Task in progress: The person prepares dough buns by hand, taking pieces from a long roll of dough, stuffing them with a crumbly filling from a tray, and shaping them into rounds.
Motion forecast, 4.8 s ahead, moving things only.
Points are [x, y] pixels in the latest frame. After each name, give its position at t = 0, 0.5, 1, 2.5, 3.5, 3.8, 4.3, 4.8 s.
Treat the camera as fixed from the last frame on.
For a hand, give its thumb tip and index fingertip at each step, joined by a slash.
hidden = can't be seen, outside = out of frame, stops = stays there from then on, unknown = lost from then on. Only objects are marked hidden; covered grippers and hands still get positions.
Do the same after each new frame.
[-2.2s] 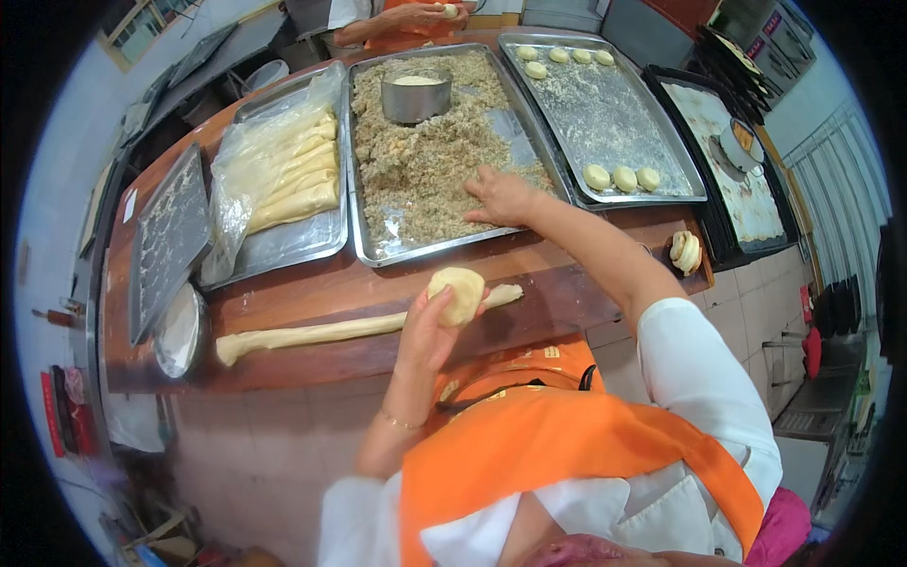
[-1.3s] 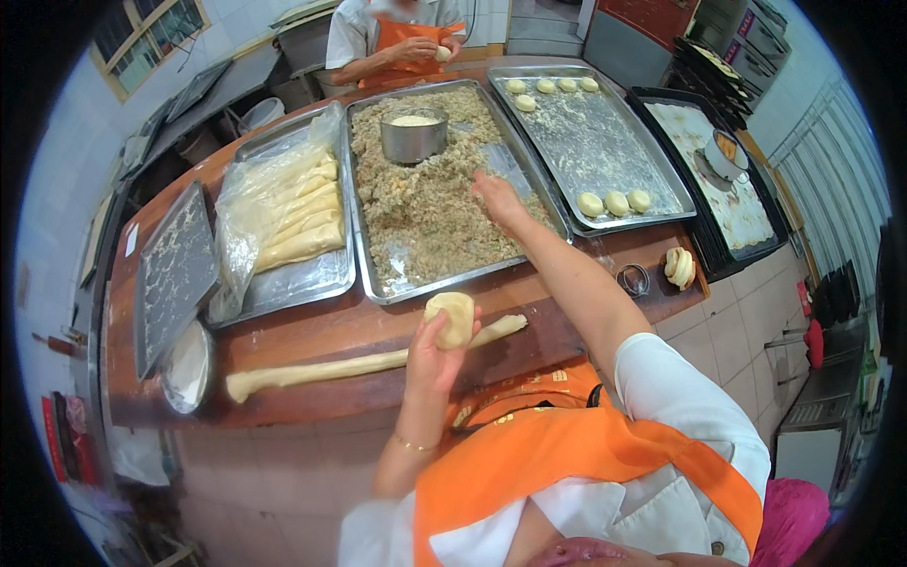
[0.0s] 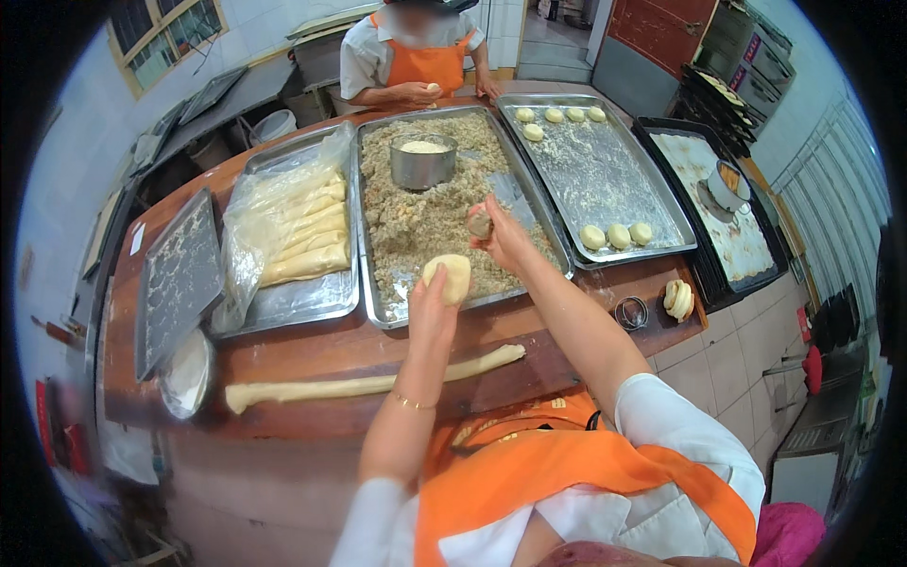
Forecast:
round dough bun: [448, 276] [439, 251] [434, 256] [435, 261] [439, 272] [457, 282] [483, 299] [514, 321]
lump of crumbly filling: [479, 224] [448, 250] hidden hidden [439, 275] hidden hidden hidden
left hand: [440, 266]/[446, 261] [428, 241]/[442, 234] [433, 255]/[439, 248] [421, 243]/[434, 238] [428, 257]/[447, 246] [438, 259]/[456, 247] [451, 291]/[478, 271] [498, 295]/[505, 287]
right hand: [485, 200]/[472, 213] [451, 255]/[442, 238] [451, 269]/[444, 252] [439, 259]/[431, 229] [484, 250]/[497, 200] [465, 299]/[458, 249] [486, 308]/[474, 269] [510, 330]/[491, 287]

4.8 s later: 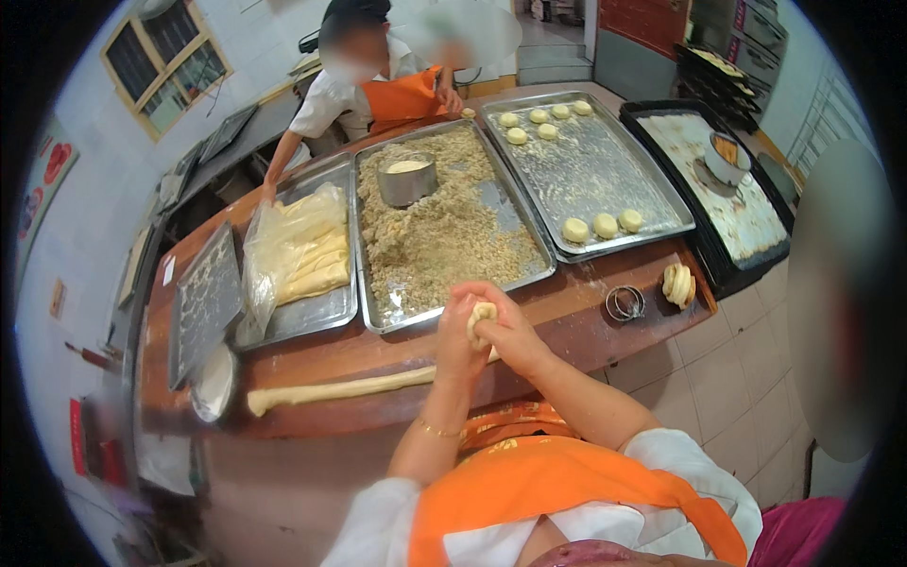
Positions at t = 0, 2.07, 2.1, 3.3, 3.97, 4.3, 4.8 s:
round dough bun: [482, 320] [488, 296] [488, 296] [496, 293] [501, 295] [500, 308] [504, 300]
left hand: [466, 297]/[473, 289] [471, 298]/[491, 279] [470, 299]/[491, 280] [461, 298]/[473, 279] [478, 304]/[482, 281] [484, 306]/[494, 296] [500, 310]/[492, 284]
right hand: [476, 329]/[456, 289] [473, 290]/[462, 288] [472, 291]/[460, 290] [482, 286]/[456, 281] [482, 292]/[457, 285] [478, 304]/[467, 299] [519, 263]/[468, 274]

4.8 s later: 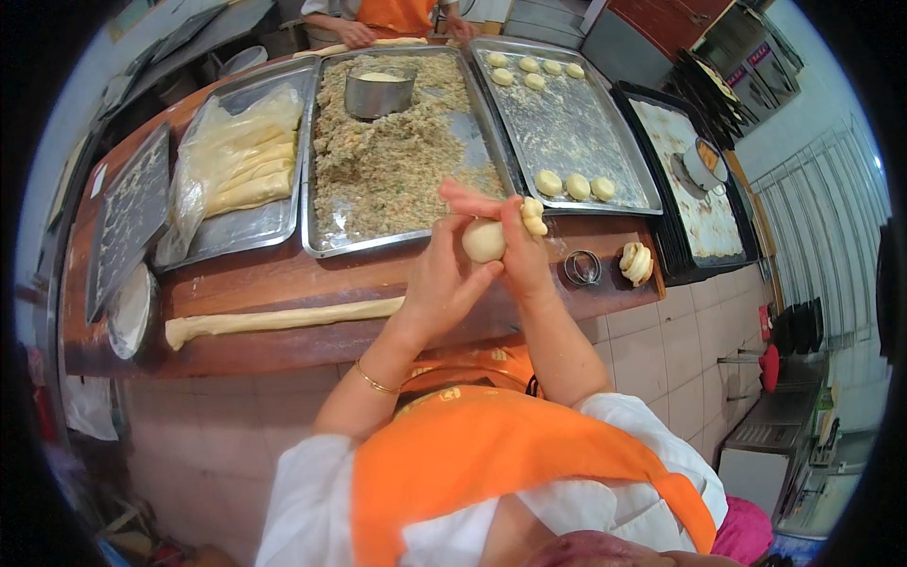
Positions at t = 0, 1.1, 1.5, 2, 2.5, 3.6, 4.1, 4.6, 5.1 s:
round dough bun: [485, 241] [453, 240] [444, 232] [454, 247] [498, 276] [477, 292] [480, 277] [603, 202] [630, 191]
small dough scrap: [533, 217] [490, 217] [486, 213] [512, 258] [527, 286] stops
left hand: [481, 251]/[470, 220] [434, 222]/[449, 215] [417, 218]/[446, 210] [431, 221]/[462, 229] [507, 287]/[507, 266] [512, 257]/[513, 231] [487, 275]/[482, 258] [467, 264]/[474, 257] [399, 279]/[409, 276]
right hand: [514, 203]/[450, 203] [470, 229]/[473, 221] [472, 224]/[472, 215] [481, 247]/[467, 246] [527, 294]/[526, 273] [572, 303]/[571, 291] [538, 301]/[532, 286] [592, 207]/[608, 185] [645, 173]/[656, 164]

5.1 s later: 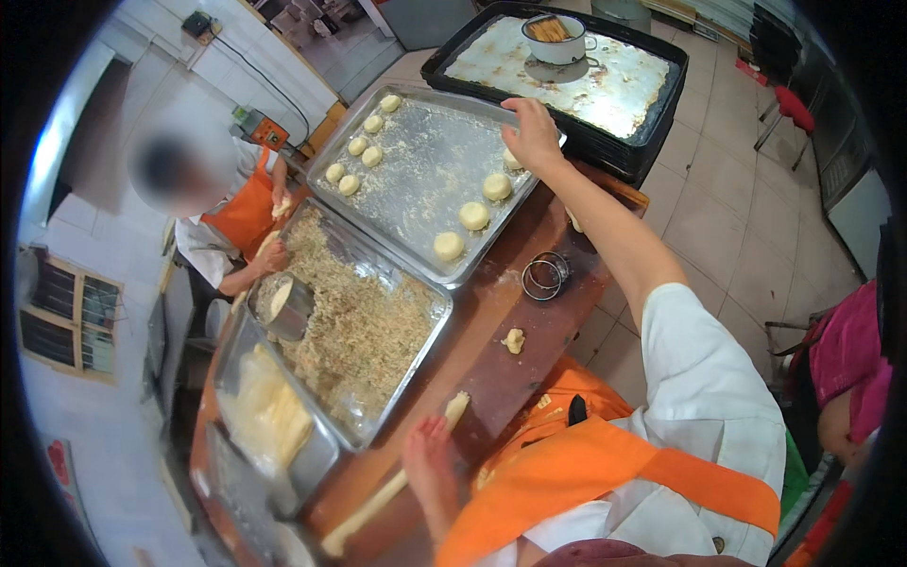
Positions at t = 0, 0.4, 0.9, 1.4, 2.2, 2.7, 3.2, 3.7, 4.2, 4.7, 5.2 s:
flat dough piece: hidden hidden hidden hidden [460, 415] [451, 391] [472, 386] [486, 395] [489, 396] [490, 404] [495, 399]
small dough scrap: [514, 340] [514, 340] [514, 340] [514, 340] [514, 340] [507, 348] [499, 356] [490, 364] hidden hidden hidden
left hand: [416, 433]/[424, 419] [455, 430]/[429, 414] [457, 426]/[442, 419] [443, 432]/[436, 419] [457, 412]/[450, 407] [437, 441]/[419, 419] [466, 399]/[454, 404] [478, 399]/[471, 390] [453, 370]/[445, 349] [489, 354]/[471, 322] [499, 361]/[480, 329]
right hand: [505, 129]/[504, 110] [498, 348]/[494, 344] [464, 412]/[444, 406] [448, 437]/[429, 420] [457, 413]/[461, 421] [470, 386]/[423, 390] [520, 343]/[506, 335] [504, 362]/[488, 355] [493, 344]/[472, 331] [538, 326]/[520, 315] [549, 329]/[532, 324]

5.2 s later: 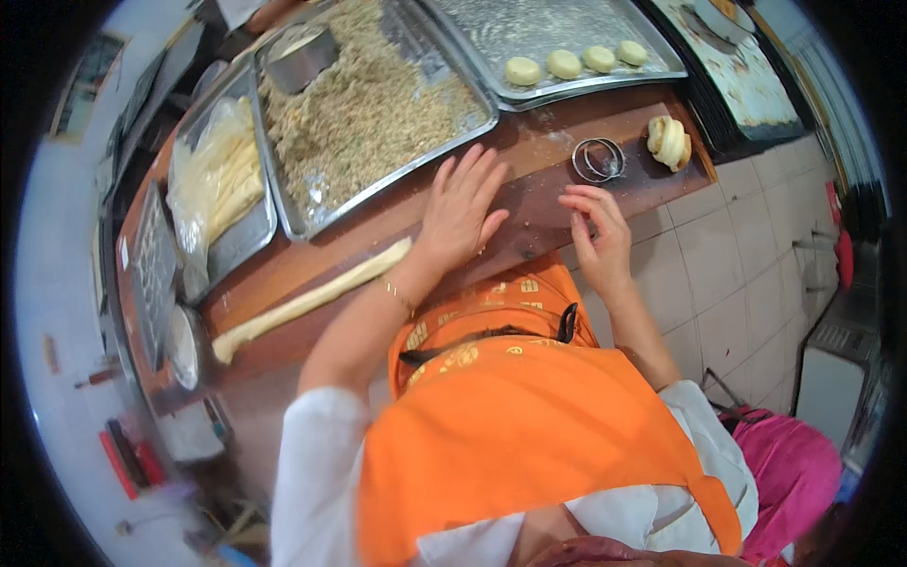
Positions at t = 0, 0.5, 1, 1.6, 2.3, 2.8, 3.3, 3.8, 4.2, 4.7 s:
flat dough piece: [476, 248] [451, 254] [451, 254] [424, 240] [447, 257] [386, 242] [398, 248] [337, 314] [330, 303] [333, 323]
left hand: [500, 212]/[503, 167] [536, 196]/[563, 156] [406, 160]/[406, 123] [504, 233]/[513, 195] [461, 243]/[459, 231] [402, 220]/[418, 202] [408, 230]/[417, 215] [341, 301]/[345, 282] [333, 293]/[338, 276] [325, 315]/[333, 295]
right hand: [577, 209]/[565, 193] [454, 147]/[423, 122] [411, 182]/[383, 164] [546, 195]/[536, 190] [538, 210]/[530, 206] [529, 219]/[521, 215] [483, 194]/[476, 188] [358, 155]/[360, 150] [363, 168]/[367, 142] [327, 139]/[336, 147]

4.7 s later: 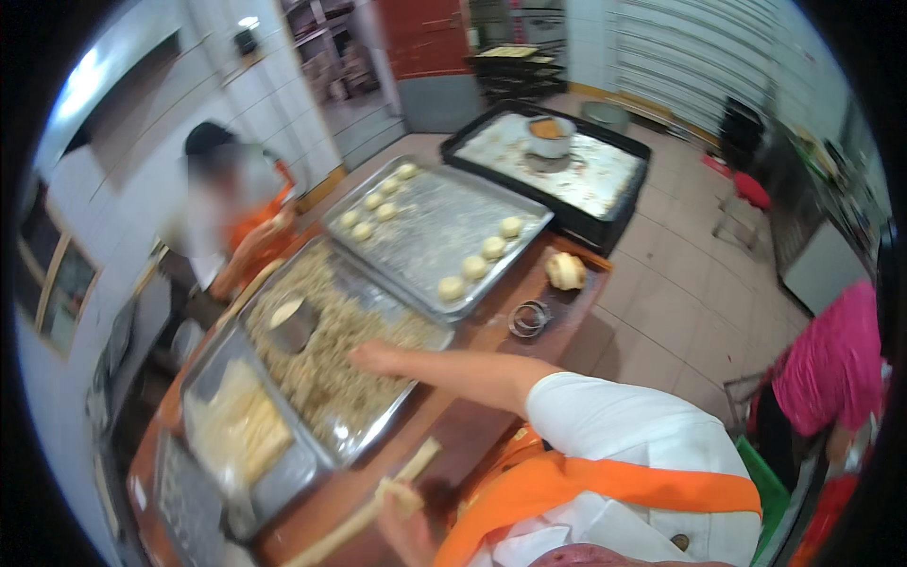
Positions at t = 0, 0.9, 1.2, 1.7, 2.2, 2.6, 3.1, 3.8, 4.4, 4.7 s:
flat dough piece: [400, 498] [413, 468] [414, 470] [415, 467] [410, 449] [394, 430] [373, 403] [360, 383] [382, 384] [385, 388]
lump of crumbly filling: hidden hidden [389, 320] hidden hidden hidden hidden hidden [379, 383] hidden
left hand: [387, 497]/[388, 482] [398, 460]/[399, 450] [395, 462]/[396, 450] [386, 464]/[397, 448] [379, 442]/[388, 426] [350, 391]/[362, 376] [369, 387]/[372, 375] [335, 377]/[353, 354] [349, 374]/[360, 366] [357, 368]/[372, 363]
right hand: [352, 360]/[358, 367] [372, 331]/[379, 339] [385, 294]/[377, 313] [364, 307]/[367, 326] [367, 306]/[374, 322] [354, 389]/[342, 373] [380, 400]/[375, 388] [369, 391]/[364, 382] [371, 359]/[358, 330] [385, 388]/[365, 363]

